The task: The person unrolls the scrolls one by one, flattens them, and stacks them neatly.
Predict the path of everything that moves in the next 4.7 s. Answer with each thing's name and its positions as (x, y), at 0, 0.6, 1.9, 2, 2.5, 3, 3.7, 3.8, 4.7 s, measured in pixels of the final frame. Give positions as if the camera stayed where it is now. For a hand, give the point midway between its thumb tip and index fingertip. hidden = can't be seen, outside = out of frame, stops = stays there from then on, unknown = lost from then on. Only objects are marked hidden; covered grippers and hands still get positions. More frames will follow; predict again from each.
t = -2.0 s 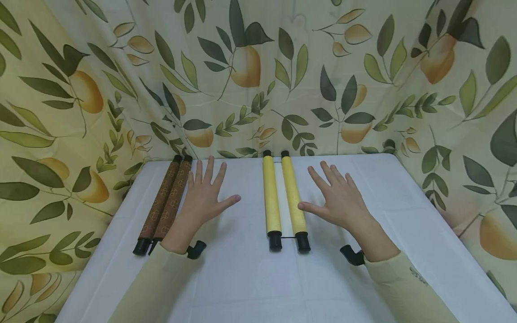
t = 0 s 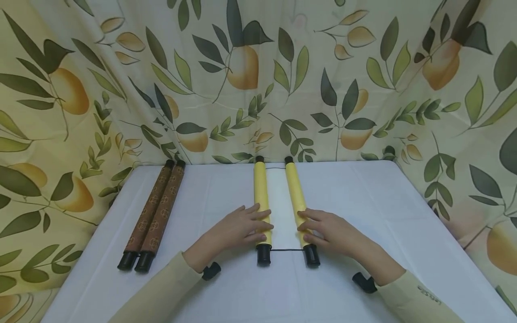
left hand: (278, 232) (276, 233) (269, 233) (268, 233) (267, 233) (264, 233) (260, 230) stops
right hand: (309, 235) (310, 235) (313, 234) (312, 233) (312, 234) (315, 234) (320, 231) (320, 231) (324, 229)

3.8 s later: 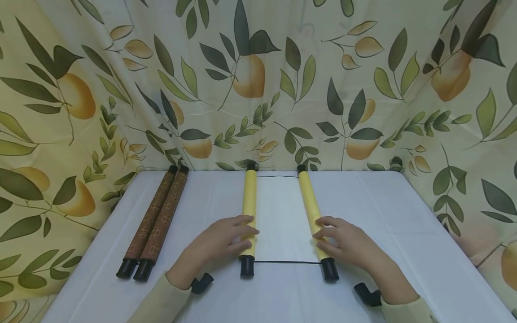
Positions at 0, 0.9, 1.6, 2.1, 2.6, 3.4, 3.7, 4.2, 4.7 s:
left hand: (263, 239) (259, 239) (257, 238) (254, 234) (252, 236) (248, 238) (247, 238) (245, 237) (242, 237)
right hand: (325, 243) (329, 241) (331, 240) (339, 239) (342, 242) (347, 245) (349, 245) stops

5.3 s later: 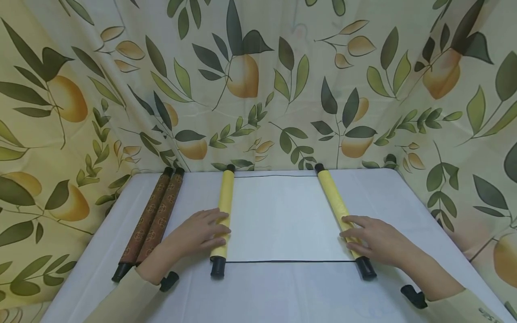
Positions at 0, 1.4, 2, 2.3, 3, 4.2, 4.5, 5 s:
left hand: (236, 236) (231, 235) (226, 235) (224, 234) (221, 235) (211, 234) (208, 231) (187, 228)
right hand: (353, 242) (357, 241) (360, 241) (363, 240) (368, 244) (375, 249) (374, 248) (354, 234)

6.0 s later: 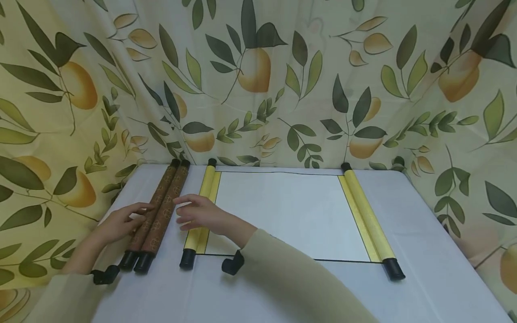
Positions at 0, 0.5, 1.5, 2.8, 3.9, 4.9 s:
brown patterned scroll with black ends: (159, 212) (159, 214) (161, 216) (216, 201) (266, 196) (272, 195)
left hand: (160, 213) (163, 213) (167, 211) (223, 202) (272, 195) (279, 191)
right hand: (186, 207) (166, 216) (170, 211) (227, 203) (285, 195) (291, 194)

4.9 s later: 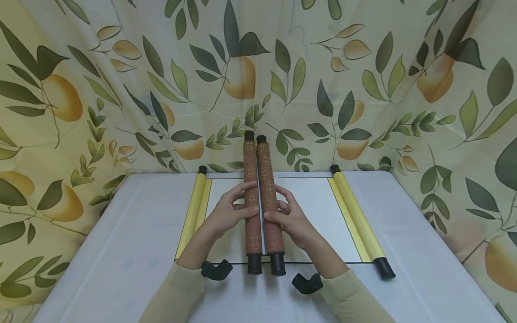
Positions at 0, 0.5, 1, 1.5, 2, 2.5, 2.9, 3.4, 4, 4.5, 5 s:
right hand: (280, 198) (273, 201) (278, 203) (280, 202) (282, 202) (283, 201) (283, 202) (285, 202) (288, 201) stops

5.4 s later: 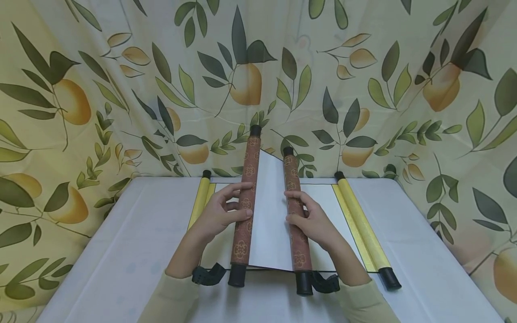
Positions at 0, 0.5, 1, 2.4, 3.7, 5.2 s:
left hand: (261, 199) (259, 198) (261, 199) (260, 199) (256, 197) (251, 195)
right hand: (295, 204) (296, 204) (302, 204) (305, 204) (307, 203) (309, 203)

